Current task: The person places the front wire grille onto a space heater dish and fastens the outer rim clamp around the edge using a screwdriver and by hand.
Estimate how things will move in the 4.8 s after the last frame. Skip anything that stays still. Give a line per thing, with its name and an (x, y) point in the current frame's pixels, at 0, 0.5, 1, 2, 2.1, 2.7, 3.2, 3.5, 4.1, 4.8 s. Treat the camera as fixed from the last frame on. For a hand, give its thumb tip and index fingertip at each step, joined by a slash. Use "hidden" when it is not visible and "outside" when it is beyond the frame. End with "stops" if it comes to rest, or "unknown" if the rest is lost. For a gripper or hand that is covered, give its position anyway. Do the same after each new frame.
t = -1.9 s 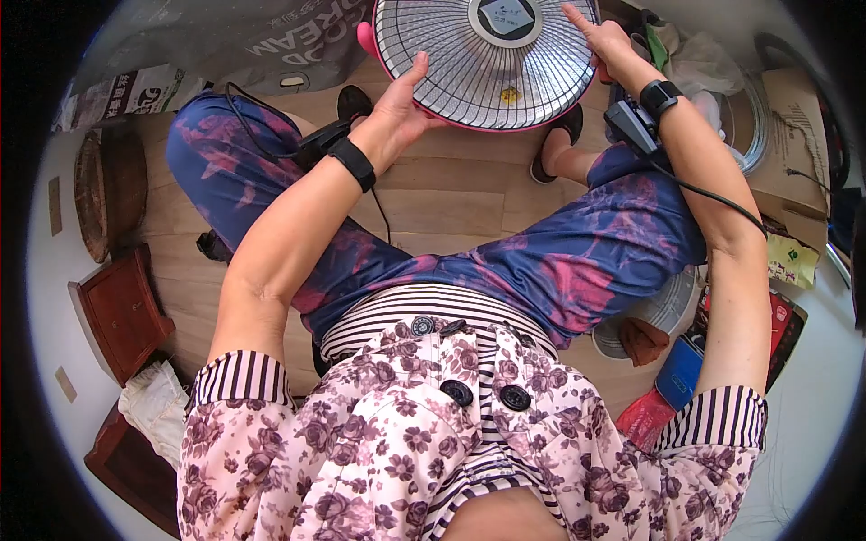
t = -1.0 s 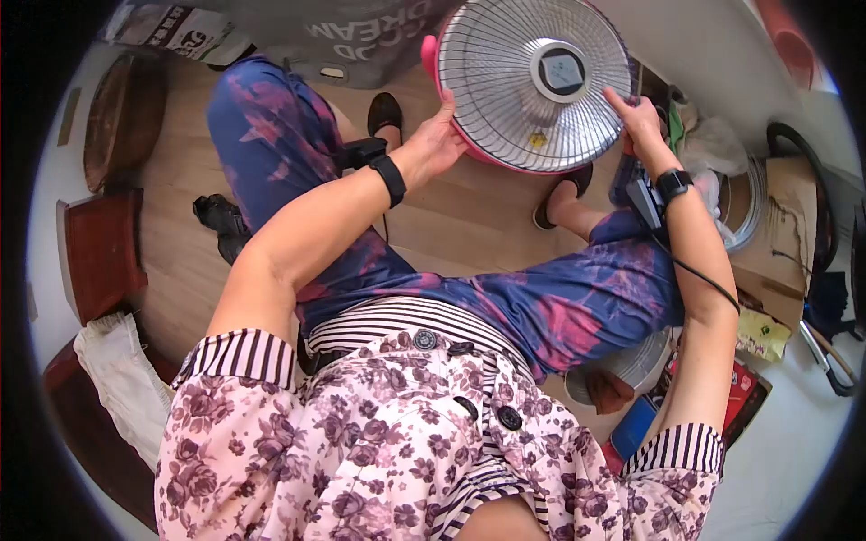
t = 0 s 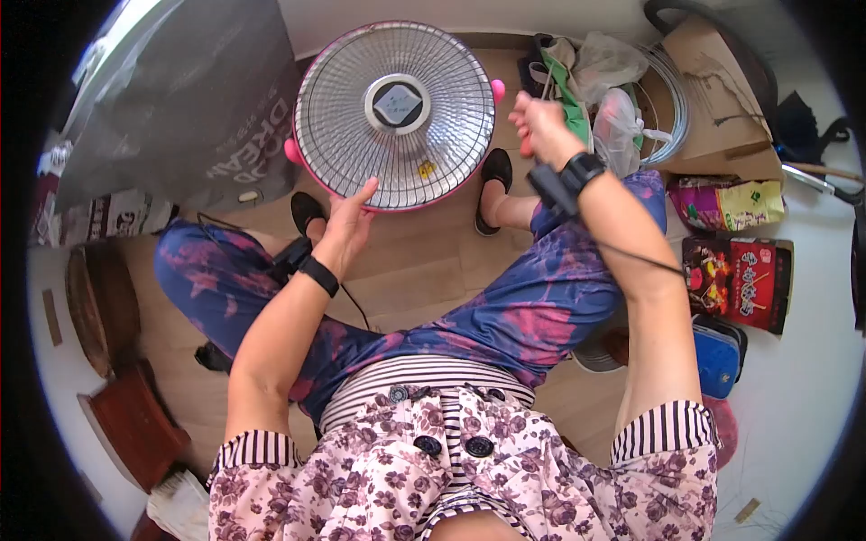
red-handled screwdriver: (532, 128) (492, 183) (487, 189) (477, 184) (474, 186) (474, 188) (466, 202) stops
left hand: (376, 183)/(354, 175) (356, 167)/(366, 171) (364, 170)/(371, 173) (368, 177)/(377, 182) (368, 179)/(379, 183) (369, 182)/(383, 181) (394, 204)/(367, 192) (401, 206)/(368, 194) (406, 205)/(383, 200) (402, 204)/(401, 201)
right hand: (514, 91)/(513, 109) (469, 140)/(472, 158) (459, 154)/(465, 164) (459, 152)/(458, 157) (459, 155)/(458, 159) (458, 157)/(457, 160) (454, 163)/(451, 171) stops

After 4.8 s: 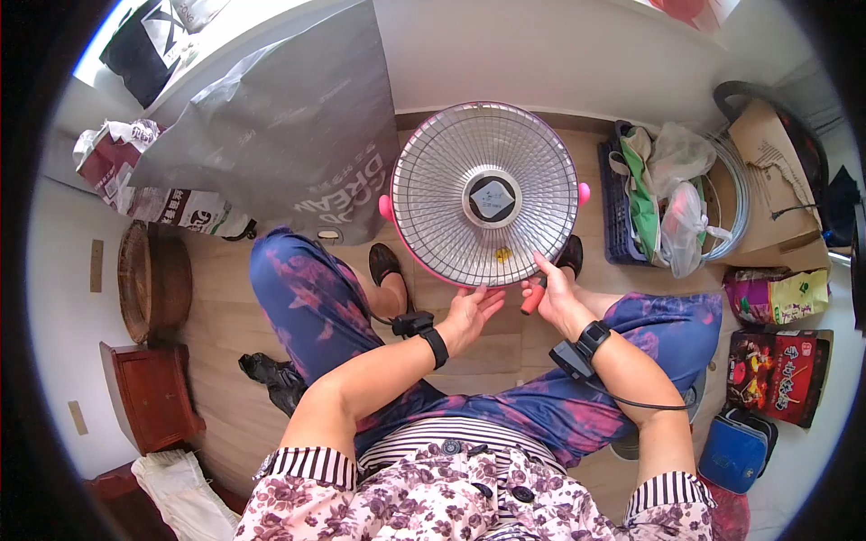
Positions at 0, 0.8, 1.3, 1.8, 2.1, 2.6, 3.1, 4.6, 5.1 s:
red-handled screwdriver: (539, 288) (538, 289) (539, 288) (539, 290) (539, 290) (542, 288) (546, 292) (580, 237) (584, 235)
left hand: (484, 282)/(482, 278) (485, 280)/(495, 280) (485, 278)/(494, 278) (485, 280)/(496, 281) (491, 316)/(496, 315) (430, 161)/(441, 159) (439, 105)/(435, 118) (434, 116)/(439, 128) (439, 116)/(446, 124)
right hand: (535, 253)/(529, 260) (536, 252)/(529, 263) (535, 251)/(531, 258) (536, 250)/(531, 262) (536, 250)/(531, 263) (535, 252)/(531, 262) (535, 256)/(534, 267) (577, 204)/(569, 213) (577, 201)/(572, 213)

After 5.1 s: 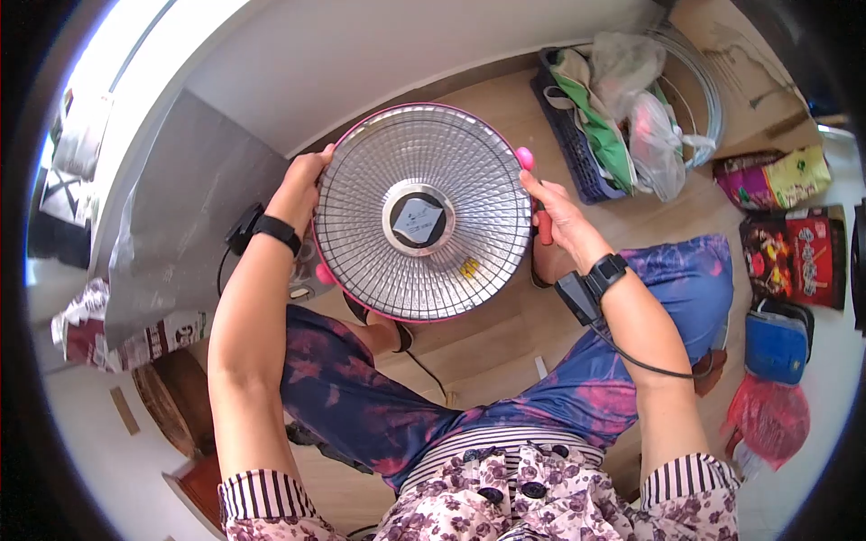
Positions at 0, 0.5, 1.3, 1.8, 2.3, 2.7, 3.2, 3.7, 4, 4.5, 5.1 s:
red-handled screwdriver: (543, 214) (545, 214) (544, 214) (547, 212) (559, 155) (450, 129) (404, 125) (402, 127) (427, 65) (442, 79) (419, 57)
left hand: (332, 146)/(343, 150) (330, 149)/(339, 147) (336, 143)/(350, 147) (332, 145)/(341, 145) (333, 146)/(341, 148) (338, 148)/(342, 155) (339, 144)/(347, 141) (339, 138)/(346, 145) (348, 126)/(347, 137) (352, 129)/(353, 133) (349, 125)/(350, 130)
right hand: (519, 178)/(519, 192) (514, 182)/(516, 193) (516, 180)/(518, 196) (516, 182)/(524, 198) (539, 145)/(537, 135) (423, 120)/(436, 99) (398, 130)/(386, 117) (397, 131)/(394, 122) (398, 85)/(424, 84) (415, 108)/(438, 96) (401, 78)/(428, 71)

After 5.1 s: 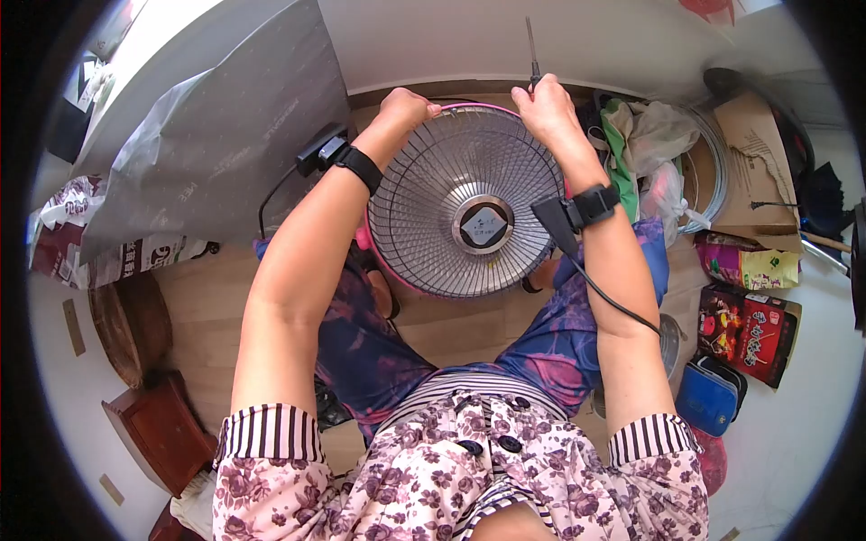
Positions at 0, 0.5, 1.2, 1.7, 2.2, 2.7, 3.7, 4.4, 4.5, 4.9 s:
red-handled screwdriver: (536, 80) (510, 118) (501, 121) (493, 123) (493, 122) (487, 120) (492, 128) (497, 129) (491, 124) (488, 128)
right hand: (515, 91)/(535, 93) (510, 122)/(510, 108) (505, 126)/(504, 114) (494, 128)/(495, 118) (497, 102)/(491, 115) (482, 121)/(501, 125) (490, 136)/(498, 143) (496, 119)/(495, 134) (491, 132)/(497, 133) (487, 115)/(490, 127)

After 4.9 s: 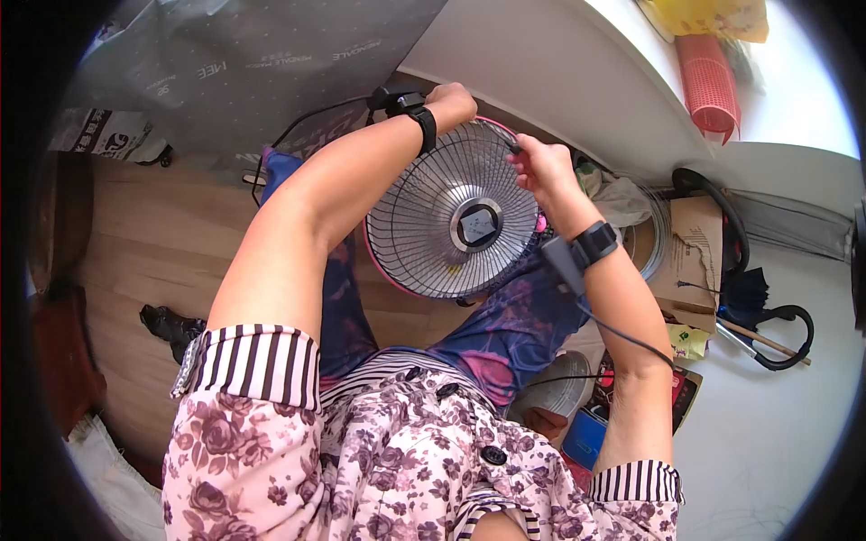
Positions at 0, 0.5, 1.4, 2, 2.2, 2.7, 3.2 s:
left hand: (472, 116)/(455, 111) (469, 114)/(456, 108) (467, 113)/(456, 106) (472, 114)/(456, 110) (468, 114)/(454, 110) (470, 115)/(464, 108) (473, 121)/(485, 118)
right hand: (523, 139)/(519, 149) (507, 161)/(509, 163) (508, 164)/(509, 163) (529, 141)/(525, 146) (522, 137)/(519, 150) (523, 157)/(518, 155) (529, 127)/(526, 155)

